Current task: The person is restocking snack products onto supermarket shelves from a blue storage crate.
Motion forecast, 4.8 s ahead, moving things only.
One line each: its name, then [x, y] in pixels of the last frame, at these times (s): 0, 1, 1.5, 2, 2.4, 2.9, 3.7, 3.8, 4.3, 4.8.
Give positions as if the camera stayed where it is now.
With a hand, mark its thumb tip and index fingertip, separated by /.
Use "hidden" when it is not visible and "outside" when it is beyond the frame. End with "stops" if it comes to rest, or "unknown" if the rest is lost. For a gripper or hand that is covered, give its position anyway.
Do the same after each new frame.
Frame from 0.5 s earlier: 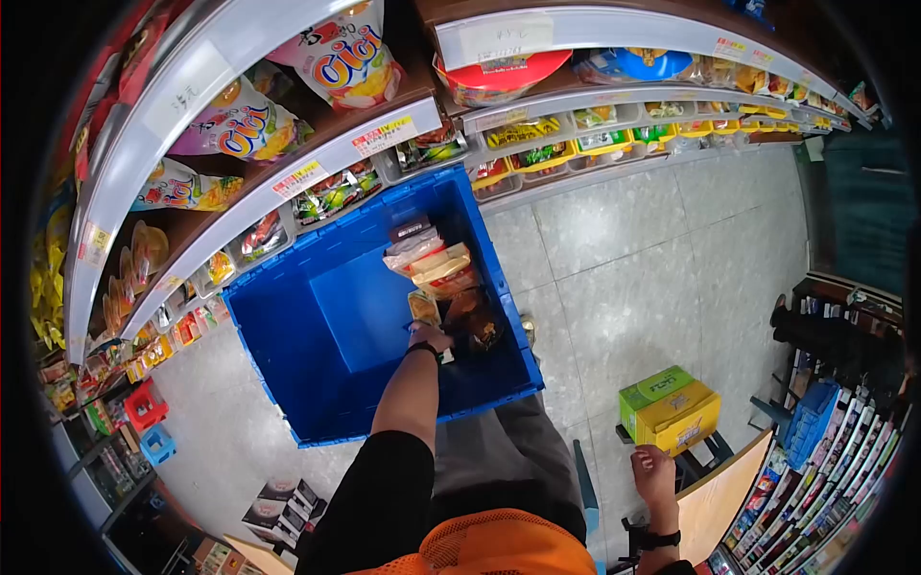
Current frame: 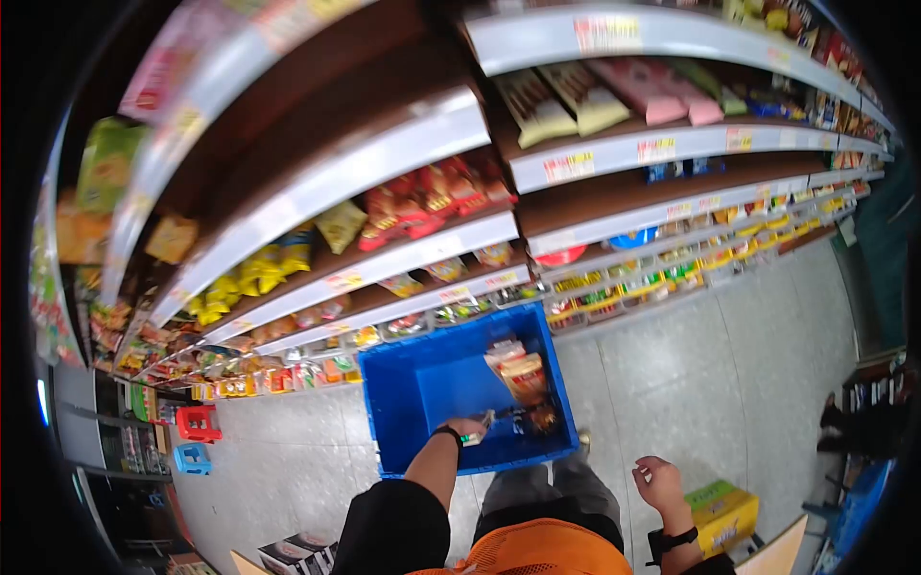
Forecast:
green and white biscuit pack: [473, 430] [381, 502] [312, 466] [215, 272] [231, 132] [268, 127] [263, 136] [261, 138] [288, 148] hidden
left hand: [481, 424]/[473, 424] [349, 530]/[333, 501] [281, 495]/[266, 433] [298, 472]/[285, 446] [317, 485]/[308, 463] [315, 481]/[307, 459] [321, 475]/[312, 454] [322, 473]/[313, 452] [356, 476]/[351, 459] [406, 503]/[402, 489]
right hand: [639, 470]/[643, 463] [410, 526]/[370, 489] [334, 496]/[305, 454] [245, 288]/[202, 214] [274, 137]/[256, 68] [279, 108]/[293, 75] [264, 136]/[295, 62] [266, 132]/[291, 52] [394, 360]/[390, 360] [512, 400]/[511, 381]

